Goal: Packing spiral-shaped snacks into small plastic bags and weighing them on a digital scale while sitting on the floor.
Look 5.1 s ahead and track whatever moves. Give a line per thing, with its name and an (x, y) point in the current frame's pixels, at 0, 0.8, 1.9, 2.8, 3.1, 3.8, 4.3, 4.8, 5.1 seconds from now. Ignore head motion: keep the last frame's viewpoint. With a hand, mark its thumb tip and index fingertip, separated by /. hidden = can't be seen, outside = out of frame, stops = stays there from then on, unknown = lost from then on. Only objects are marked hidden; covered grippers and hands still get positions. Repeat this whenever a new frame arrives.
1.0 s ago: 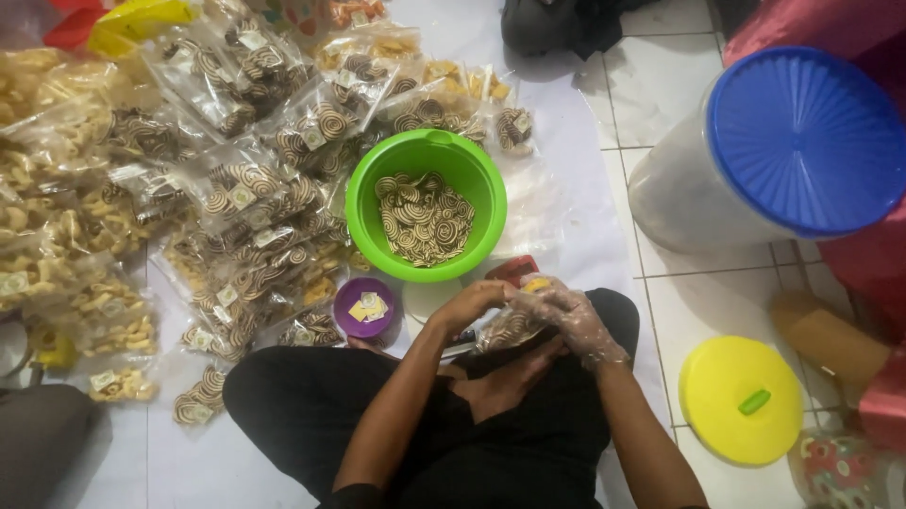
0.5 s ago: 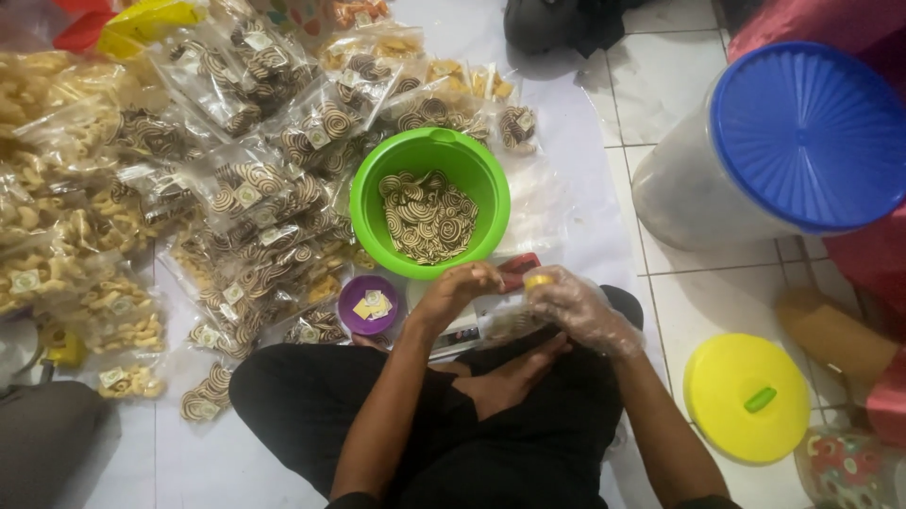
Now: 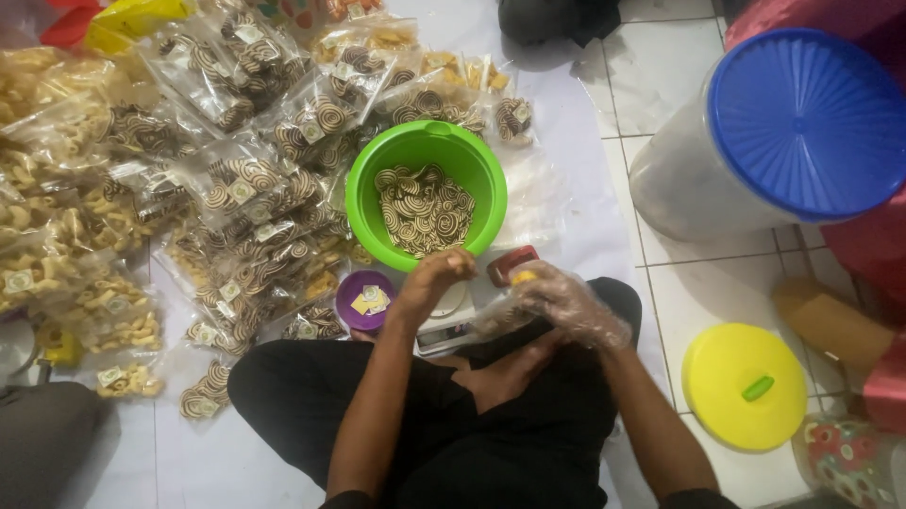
small clear plastic bag of spiral snacks: (504, 314) (516, 294) (512, 303) (512, 300) (512, 300) (501, 286) (443, 260) (391, 277) (383, 277)
left hand: (458, 259)/(461, 272) (461, 294)/(459, 296) (507, 279)/(495, 280) (491, 285)/(497, 279) (491, 293)/(497, 282) (479, 284)/(478, 274) (430, 272)/(428, 244) (373, 265)/(350, 234) (364, 259)/(340, 233)
right hand: (526, 302)/(524, 298) (526, 277)/(519, 279) (532, 283)/(525, 276) (536, 283)/(528, 278) (535, 284)/(529, 279) (515, 276)/(511, 275) (449, 253)/(446, 247) (407, 253)/(399, 255) (387, 285)/(373, 277)

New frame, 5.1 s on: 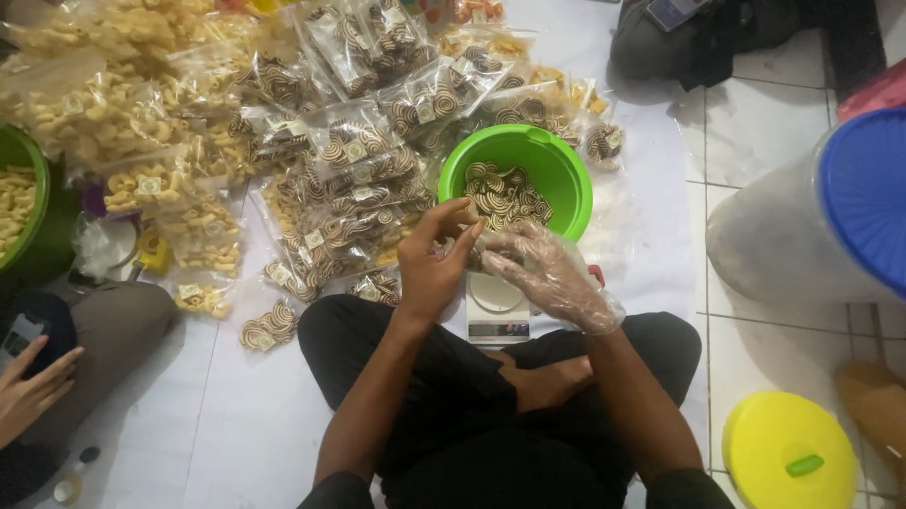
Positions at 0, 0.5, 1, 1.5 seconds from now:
left hand: (480, 230)/(468, 200) (483, 235)/(480, 213) (493, 255)/(495, 222) (499, 259)/(506, 229)
right hand: (495, 258)/(481, 250) (471, 274)/(476, 244) (509, 252)/(502, 245) (516, 250)/(511, 242)

